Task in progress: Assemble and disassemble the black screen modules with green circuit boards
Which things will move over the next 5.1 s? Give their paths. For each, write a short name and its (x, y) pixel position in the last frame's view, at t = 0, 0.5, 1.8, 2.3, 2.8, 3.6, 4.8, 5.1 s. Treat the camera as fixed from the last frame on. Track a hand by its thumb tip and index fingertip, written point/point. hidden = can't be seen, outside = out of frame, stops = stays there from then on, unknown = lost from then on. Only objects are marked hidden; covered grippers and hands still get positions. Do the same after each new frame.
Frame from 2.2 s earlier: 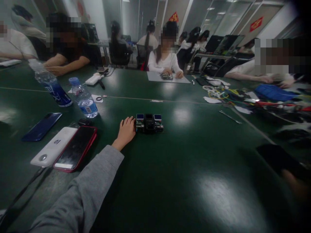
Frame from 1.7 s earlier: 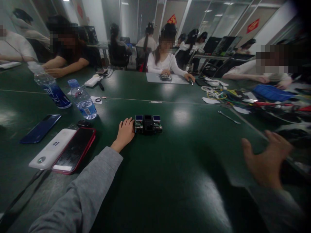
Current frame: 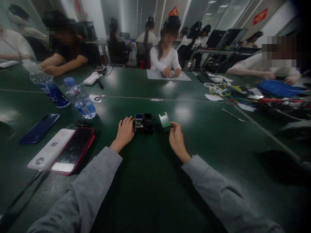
green circuit board with small screen: (165, 121) (166, 122) hidden (288, 162) stops

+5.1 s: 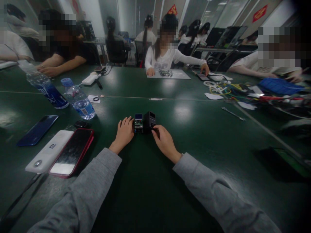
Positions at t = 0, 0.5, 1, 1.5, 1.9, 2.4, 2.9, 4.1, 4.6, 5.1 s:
black plastic module case: (150, 122) (151, 122) (151, 122) (153, 122) (152, 122) (154, 121) (157, 121) (257, 150) (254, 148) (254, 148)
right hand: (154, 132)/(153, 129) (153, 130)/(156, 127) (154, 128)/(157, 130) (157, 128)/(160, 127) (150, 134)/(147, 126) (156, 129)/(156, 124) (156, 128)/(162, 121) (252, 157)/(271, 151) (206, 144)/(223, 131) (134, 132)/(134, 122)

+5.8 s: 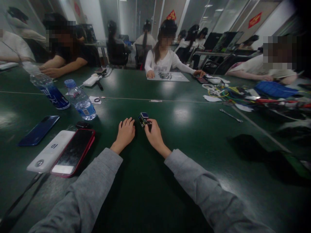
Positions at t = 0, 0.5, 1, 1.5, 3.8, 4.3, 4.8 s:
green circuit board with small screen: (145, 120) (147, 119) (148, 120) (146, 120) hidden hidden (252, 142)

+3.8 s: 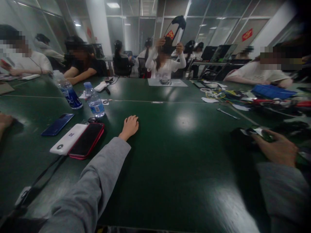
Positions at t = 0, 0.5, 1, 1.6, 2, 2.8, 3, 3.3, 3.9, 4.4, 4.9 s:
green circuit board with small screen: (286, 150) (286, 150) (286, 150) (286, 150) (286, 150) (286, 150) (259, 142) (227, 133) (184, 121) (155, 120) (155, 120)
green circuit board with small screen: hidden hidden (249, 136) (169, 121) (143, 119) stops
black plastic module case: (246, 139) (246, 139) (246, 139) (168, 124) (143, 123) stops
black plastic module case: (282, 154) (282, 154) (282, 154) (282, 154) (282, 154) (282, 154) (255, 146) (224, 136) (183, 123) (154, 123) (154, 122)

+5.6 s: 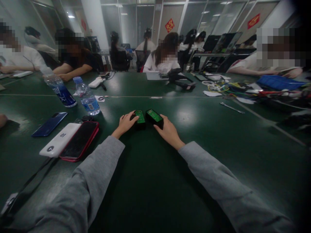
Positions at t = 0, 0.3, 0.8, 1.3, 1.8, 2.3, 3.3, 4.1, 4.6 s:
black plastic module case: (154, 119) (154, 119) (154, 119) (154, 119) (156, 117) (153, 119) (157, 116) (152, 117) (168, 108)
right hand: (156, 126)/(160, 115) (156, 126)/(160, 115) (155, 126)/(160, 115) (160, 126)/(160, 114) (161, 124)/(162, 114) (155, 126)/(158, 114) (161, 123)/(161, 113) (156, 125)/(156, 113) (170, 118)/(172, 107)

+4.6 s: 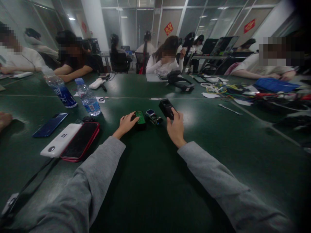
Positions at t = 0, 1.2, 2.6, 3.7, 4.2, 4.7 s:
green circuit board with small screen: (154, 118) (163, 115) stops
black plastic module case: (140, 121) (140, 122) (146, 118) (143, 117) (154, 112) (152, 112)
black plastic module case: (168, 109) (172, 115) stops
right hand: (169, 118)/(172, 108) (161, 122)/(162, 113) (144, 124)/(150, 113) (144, 126)/(146, 115) (154, 118)/(159, 110) (153, 117)/(157, 110)

